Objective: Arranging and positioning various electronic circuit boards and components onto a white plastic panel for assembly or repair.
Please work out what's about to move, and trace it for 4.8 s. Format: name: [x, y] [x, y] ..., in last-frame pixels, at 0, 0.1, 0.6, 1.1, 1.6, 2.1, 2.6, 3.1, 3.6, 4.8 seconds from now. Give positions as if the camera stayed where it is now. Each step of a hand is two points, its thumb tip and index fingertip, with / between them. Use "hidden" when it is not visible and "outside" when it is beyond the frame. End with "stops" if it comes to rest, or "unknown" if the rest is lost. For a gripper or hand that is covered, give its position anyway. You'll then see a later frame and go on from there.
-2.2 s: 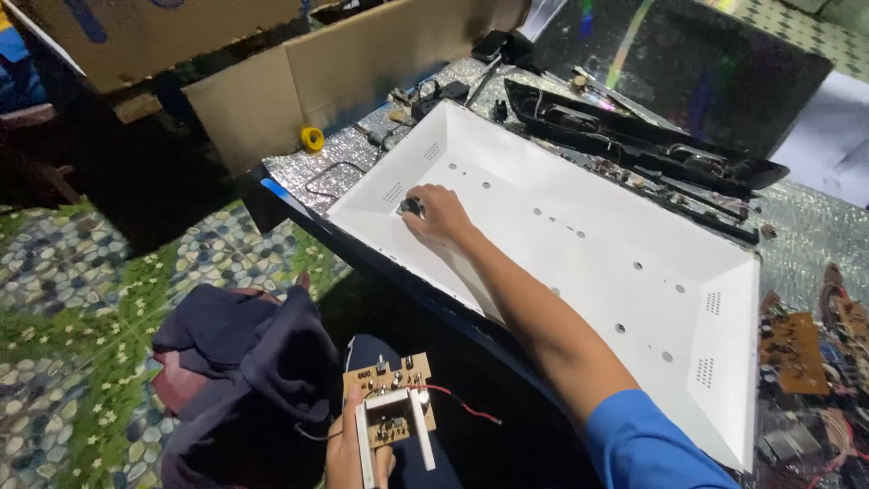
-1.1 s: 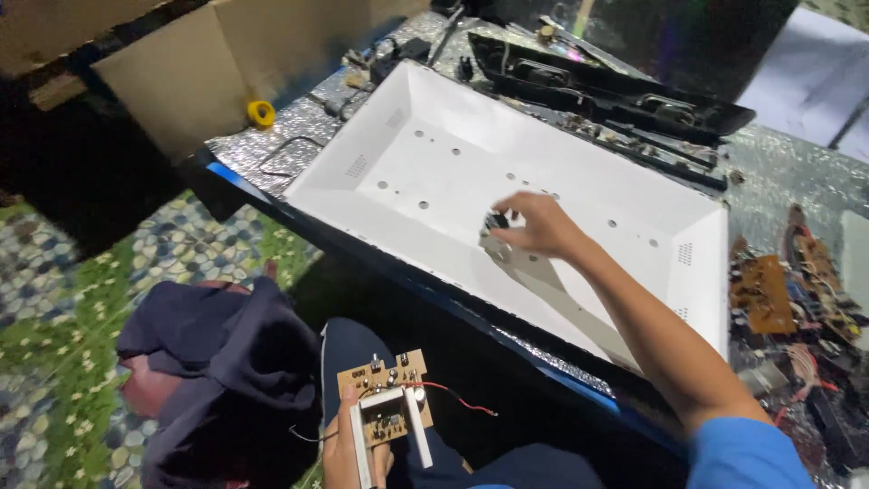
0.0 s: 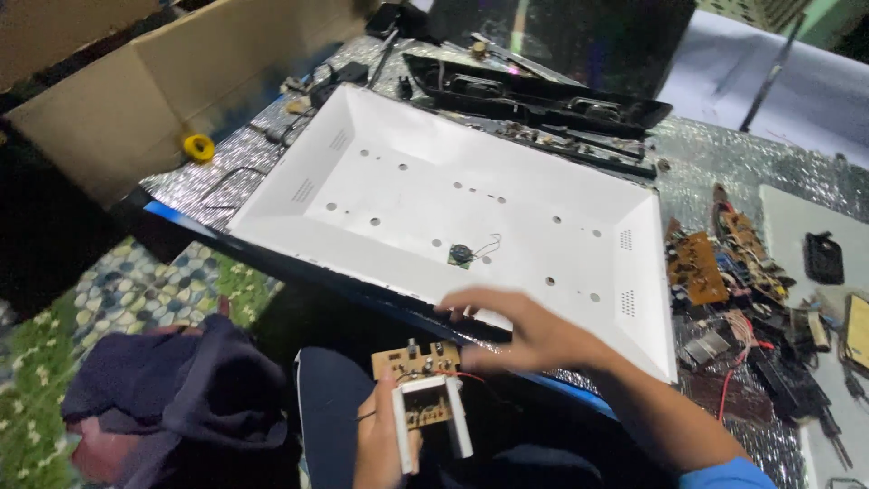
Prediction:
circuit board with U-shaped heatsink: [421, 391] [444, 384] [535, 347] [608, 217] [591, 236] [594, 239] [592, 236] [588, 233] [483, 190] [482, 193]
left hand: [389, 371]/[428, 404] [415, 356]/[448, 373] [506, 317]/[509, 371] [507, 331]/[525, 357] [408, 387]/[417, 406] [375, 403]/[371, 412] [372, 399]/[370, 418] stops
right hand: [465, 363]/[441, 309] [479, 418]/[445, 337] [556, 348]/[556, 340] [622, 215]/[622, 204] [606, 227]/[623, 235] [598, 225]/[619, 216] [596, 246]/[604, 212] [591, 224]/[591, 215] [498, 183]/[482, 175] [690, 248]/[718, 237]

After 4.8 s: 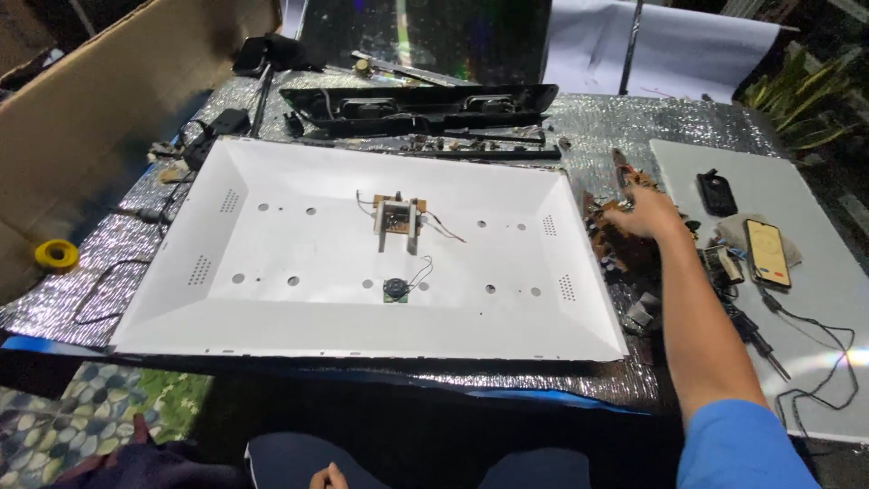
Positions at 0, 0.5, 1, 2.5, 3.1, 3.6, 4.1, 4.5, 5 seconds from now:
wide brown circuit board with capacitors: [611, 231] [625, 194] [492, 234] [471, 236] [476, 235] [455, 228] [451, 233] [470, 237] [451, 232]
right hand: [604, 215]/[624, 198] [635, 190]/[638, 181] [495, 217]/[493, 221] [476, 234]/[486, 222] [516, 229]/[515, 234] [484, 208]/[479, 214] [477, 213]/[458, 203] [483, 217]/[466, 210] [465, 213]/[452, 203]

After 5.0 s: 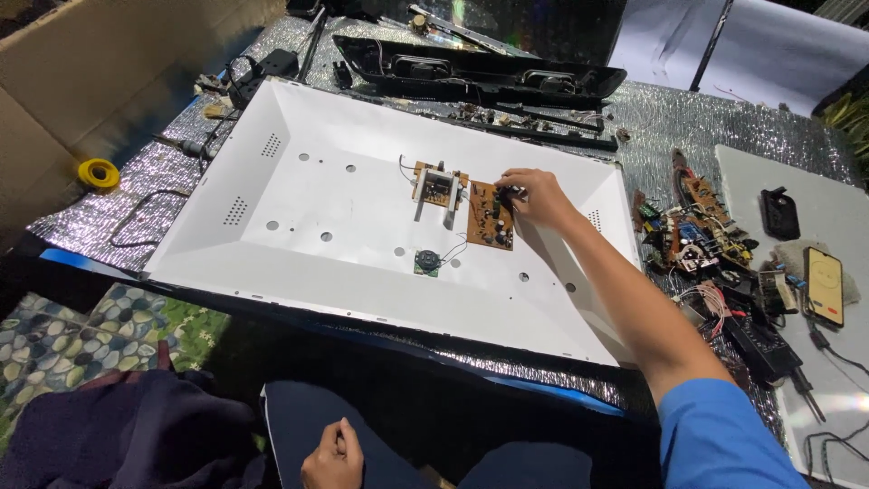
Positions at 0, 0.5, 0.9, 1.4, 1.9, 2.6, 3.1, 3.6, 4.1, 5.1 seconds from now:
left hand: [342, 422]/[347, 431] [342, 424]/[347, 433] [342, 424]/[344, 429] [341, 426]/[343, 431] [341, 426]/[345, 432] [434, 408]/[429, 388] [558, 325]/[505, 269] [553, 305]/[497, 267] [541, 293]/[491, 265] [533, 287]/[488, 261]
right hand: [508, 198]/[496, 184] [510, 195]/[495, 183] [482, 193]/[484, 183] [470, 176]/[474, 188] [463, 165]/[464, 167] [462, 164]/[461, 161] [465, 164]/[464, 162] [464, 164]/[460, 157] [462, 168]/[460, 161] [462, 178]/[462, 171]

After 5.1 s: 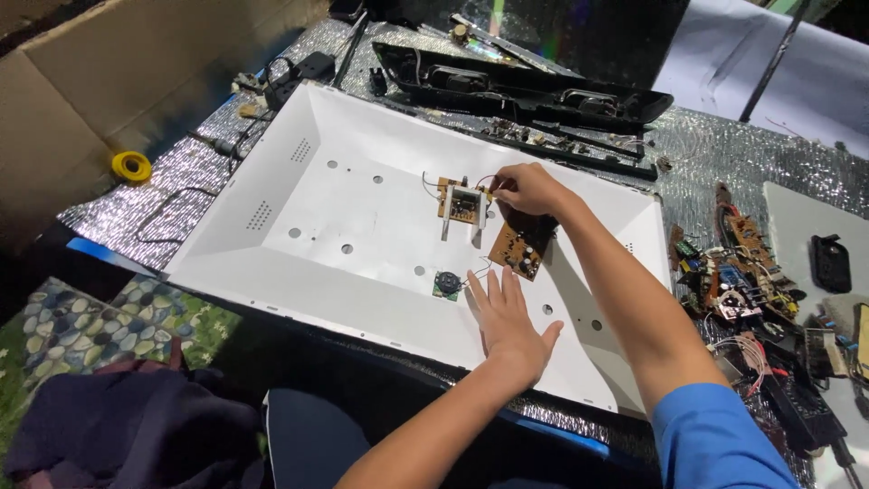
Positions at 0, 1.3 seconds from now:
left hand: [560, 320]/[514, 286] [571, 342]/[521, 312]
right hand: [493, 195]/[493, 188] [527, 216]/[532, 198]

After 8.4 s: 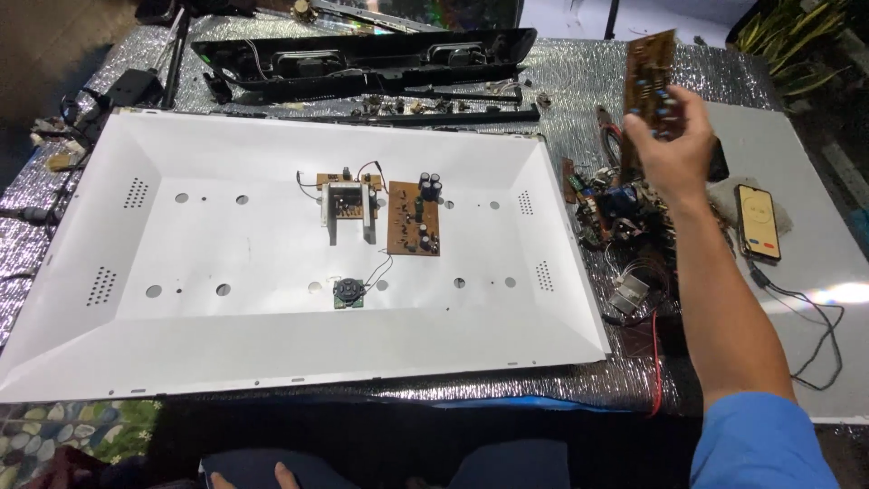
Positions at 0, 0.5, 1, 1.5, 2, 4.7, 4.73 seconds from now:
long narrow brown circuit board: [649, 102] [499, 227] [498, 230] [501, 233] [497, 248] [499, 236] [500, 235]
right hand: [628, 119]/[658, 94] [482, 227]/[508, 197] [477, 228]/[523, 229] [478, 228]/[527, 231] [480, 255]/[497, 230] [484, 256]/[500, 214] [483, 255]/[501, 214]

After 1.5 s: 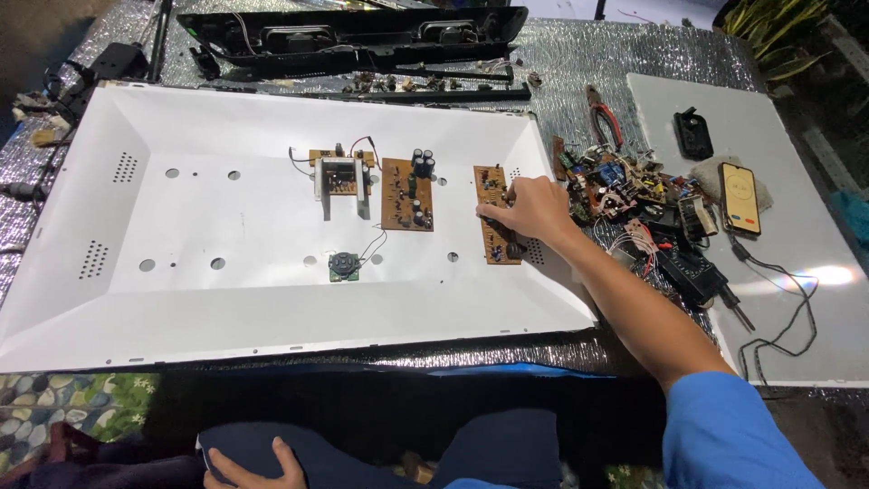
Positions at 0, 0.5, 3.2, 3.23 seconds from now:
right hand: [476, 208]/[524, 210] [478, 234]/[495, 210] [482, 235]/[498, 194] [482, 234]/[498, 194]

